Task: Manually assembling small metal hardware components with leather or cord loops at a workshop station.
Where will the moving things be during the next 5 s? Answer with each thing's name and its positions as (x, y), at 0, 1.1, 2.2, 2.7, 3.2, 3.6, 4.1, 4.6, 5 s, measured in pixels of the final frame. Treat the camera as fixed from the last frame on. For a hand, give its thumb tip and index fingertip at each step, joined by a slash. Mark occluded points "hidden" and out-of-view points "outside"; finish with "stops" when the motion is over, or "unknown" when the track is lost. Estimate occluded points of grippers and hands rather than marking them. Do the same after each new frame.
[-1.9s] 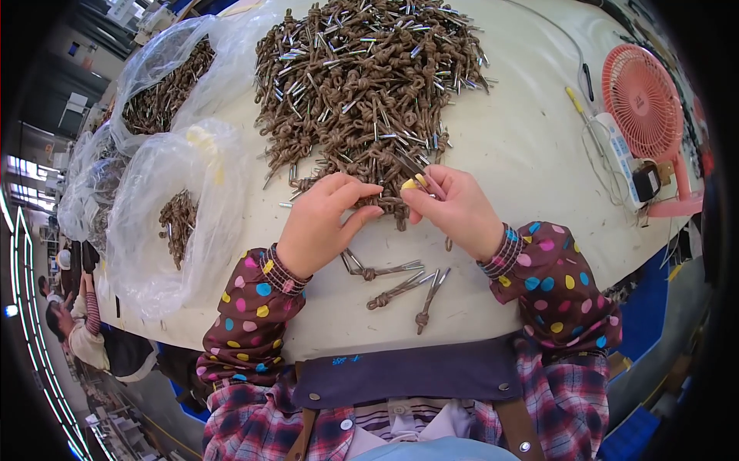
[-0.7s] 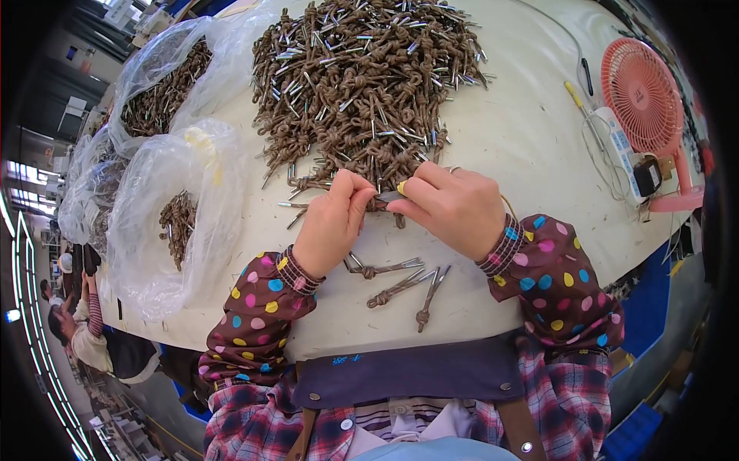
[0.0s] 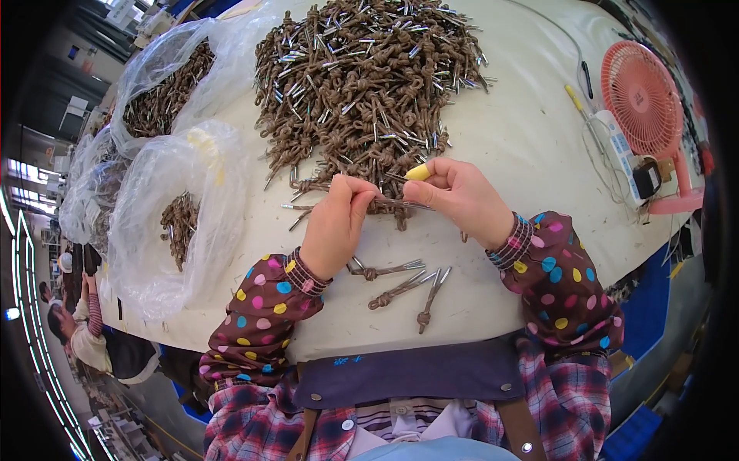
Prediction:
pink-handled thread snips: (425, 179) (414, 200) (396, 200) (396, 205) (417, 196) (421, 211) (422, 204) (425, 192) (422, 191)
knotted brown cord with metal tips: (390, 201) (388, 209) (380, 206) (385, 209) (390, 236) (394, 256) (398, 280) stops
knotted brown cord with metal tips: (352, 264) (352, 264) (352, 264) (352, 264) (352, 264) (334, 245) (342, 212) (390, 199) (387, 199)
left hand: (370, 194)/(365, 191) (388, 221)/(388, 192) (373, 199)/(366, 194) (377, 205)/(372, 198) (354, 185)/(354, 173) (329, 219)/(340, 199) (340, 219)/(343, 202) (374, 191)/(385, 199) (384, 205)/(383, 191)
right hand: (406, 185)/(414, 182) (410, 206)/(416, 189) (402, 213)/(424, 198) (405, 216)/(423, 200) (408, 207)/(416, 187) (412, 220)/(420, 200) (409, 221)/(406, 194) (414, 198)/(414, 177) (408, 197)/(417, 187)

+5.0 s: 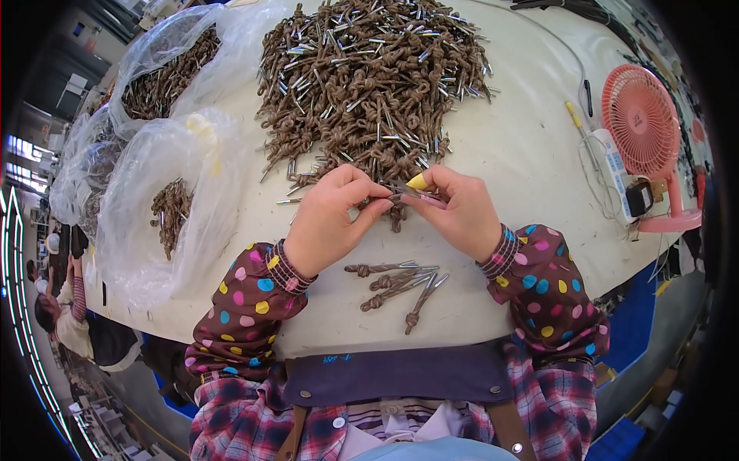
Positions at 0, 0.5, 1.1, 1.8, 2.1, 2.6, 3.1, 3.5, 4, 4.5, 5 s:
pink-handled thread snips: (421, 195) (423, 190) (424, 198) (417, 188) (400, 197) (425, 181) (423, 194) (414, 205) (419, 196) (401, 200) (433, 178)
left hand: (383, 205)/(383, 191) (363, 177)/(360, 176) (372, 214)/(381, 198) (371, 190)/(365, 182) (376, 193)/(369, 186) (375, 192)/(369, 186) (377, 203)/(383, 179) (377, 207)/(387, 191) (371, 192)/(370, 190) stops
right hand: (407, 199)/(417, 190) (404, 194)/(408, 197) (403, 199)/(410, 199) (408, 198)/(430, 176) (402, 208)/(426, 198) (410, 193)/(428, 182) (414, 198)/(420, 186) (416, 204)/(413, 188) (410, 202)/(417, 177) (401, 210)/(429, 201) (413, 196)/(433, 181)

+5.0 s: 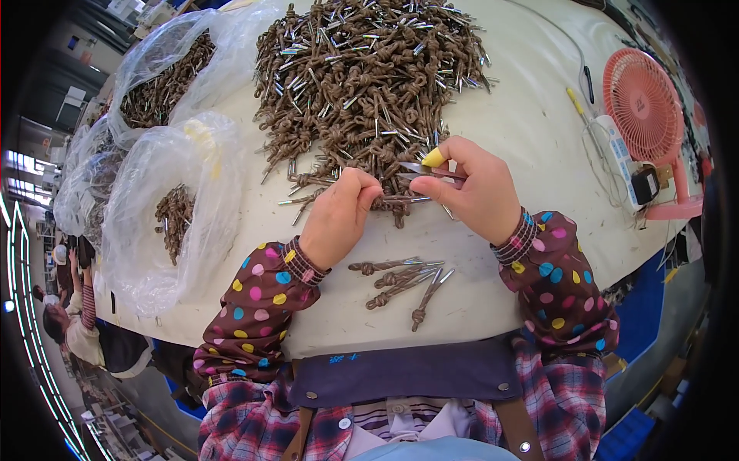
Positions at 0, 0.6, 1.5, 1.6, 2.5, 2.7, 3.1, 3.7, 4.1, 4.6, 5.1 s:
pink-handled thread snips: (433, 172) (407, 249) (428, 182) (429, 183) (413, 191) (397, 198) (397, 201) (402, 198) (422, 173) (430, 180) (427, 179)
knotted brown cord with metal tips: (395, 199) (379, 292) stops
knotted brown cord with metal tips: hidden (356, 200) (377, 175) (378, 176) (380, 196) (379, 201) (381, 205) (380, 202) (395, 187) (399, 190) (393, 186)
left hand: (374, 188)/(369, 184) (349, 207)/(349, 195) (364, 183)/(353, 149) (362, 185)/(345, 138) (368, 182)/(367, 191) (372, 185)/(371, 195) (375, 189)/(373, 196) (370, 183)/(369, 192) (375, 191)/(374, 180) (389, 208)/(385, 187) (386, 205)/(378, 165)
right hand: (414, 190)/(434, 174) (404, 260)/(407, 236) (412, 191)/(411, 184) (413, 191)/(412, 184) (406, 203)/(425, 175) (398, 210)/(422, 196) (401, 211)/(424, 198) (402, 209)/(421, 193) (406, 188)/(408, 190) (405, 183)/(412, 169) (410, 181)/(418, 168)

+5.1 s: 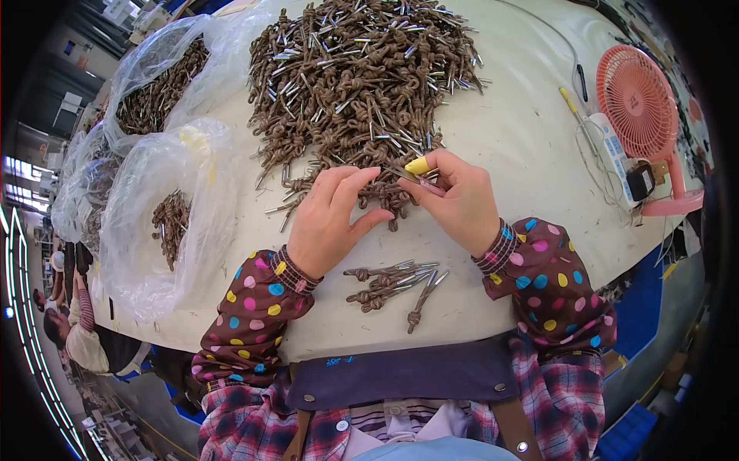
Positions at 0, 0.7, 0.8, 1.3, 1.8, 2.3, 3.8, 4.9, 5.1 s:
pink-handled thread snips: (420, 182) (420, 186) (420, 188) (414, 197) (409, 199) (416, 192) (405, 193) (413, 198) (415, 201)
left hand: (380, 209)/(372, 169) (375, 191)/(365, 185) (371, 193)/(361, 186) (363, 190)/(361, 188) (371, 208)/(380, 181) (366, 188)/(367, 185) (364, 189)/(361, 188) (329, 190)/(326, 185) (285, 230)/(280, 212)
right hand: (404, 184)/(412, 171) (399, 186)/(407, 180) (398, 189)/(405, 182) (401, 206)/(407, 184) (415, 198)/(413, 183) (406, 195)/(408, 178) (401, 203)/(422, 178) (403, 208)/(412, 187) (406, 211)/(414, 189)

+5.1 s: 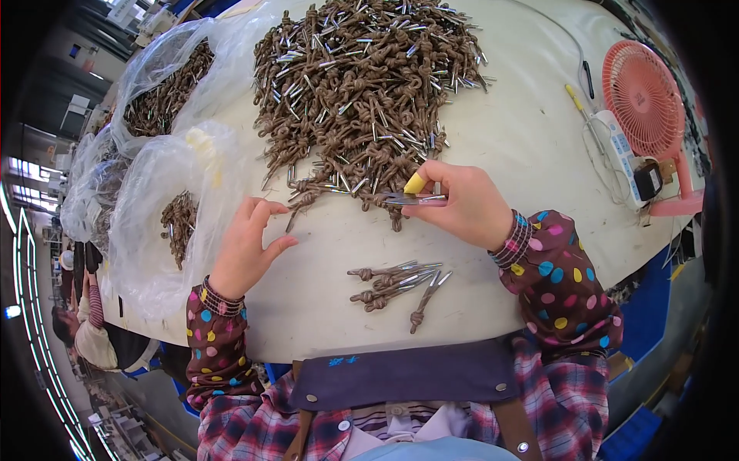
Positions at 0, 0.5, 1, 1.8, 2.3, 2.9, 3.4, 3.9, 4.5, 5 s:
pink-handled thread snips: (418, 201) (419, 196) (428, 180) (423, 186) (421, 177) (421, 178) (394, 193) (425, 174) (417, 192) (417, 180)
knotted brown cord with metal tips: (298, 210) (344, 197) (382, 179) (397, 198) (392, 194) (387, 191) (382, 200) (394, 199) (392, 192) (393, 201)
left hand: (289, 230)/(283, 212) (339, 211)/(338, 186) (375, 189)/(365, 156) (374, 206)/(387, 196) (384, 200)/(381, 183) (371, 185)/(366, 187) (374, 188)/(367, 188) (373, 191)/(370, 190) (379, 200)/(379, 181) (377, 194)/(371, 189)
right hand: (409, 211)/(417, 189) (401, 212)/(405, 190) (408, 182)/(410, 185) (404, 195)/(399, 174) (401, 180)/(403, 182) (404, 180)/(421, 159) (399, 206)/(423, 198) (407, 189)/(430, 171) (400, 202)/(404, 192) (399, 200)/(404, 201)

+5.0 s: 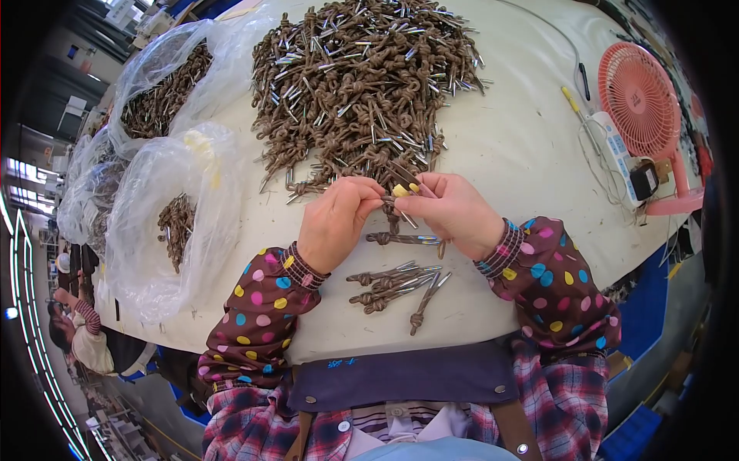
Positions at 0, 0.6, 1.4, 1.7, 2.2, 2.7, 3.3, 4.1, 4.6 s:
pink-handled thread snips: (416, 183) (415, 190) (414, 177) (418, 187) (397, 194) (396, 203) (407, 247) (429, 189) (406, 206)
knotted brown cord with metal tips: (391, 204) (383, 186) (385, 191) (392, 189) (383, 197) (385, 207) (376, 257) (392, 322) (392, 322)
knotted brown cord with metal tips: hidden hidden hidden hidden hidden hidden (357, 195) (386, 199) (376, 204)
left hand: (375, 197)/(369, 192) (379, 204)/(372, 175) (365, 187)/(368, 179) (371, 198)/(366, 186) (370, 199)/(366, 189) (373, 202)/(371, 191) (354, 199)/(344, 185) (363, 203)/(366, 193) (375, 213)/(378, 193)
right hand: (398, 203)/(402, 204) (401, 194)/(404, 182) (399, 199)/(402, 199) (400, 195)/(407, 171) (403, 208)/(424, 196) (403, 212)/(421, 198) (405, 252)/(406, 233) (411, 193)/(407, 175) (409, 208)/(405, 190)

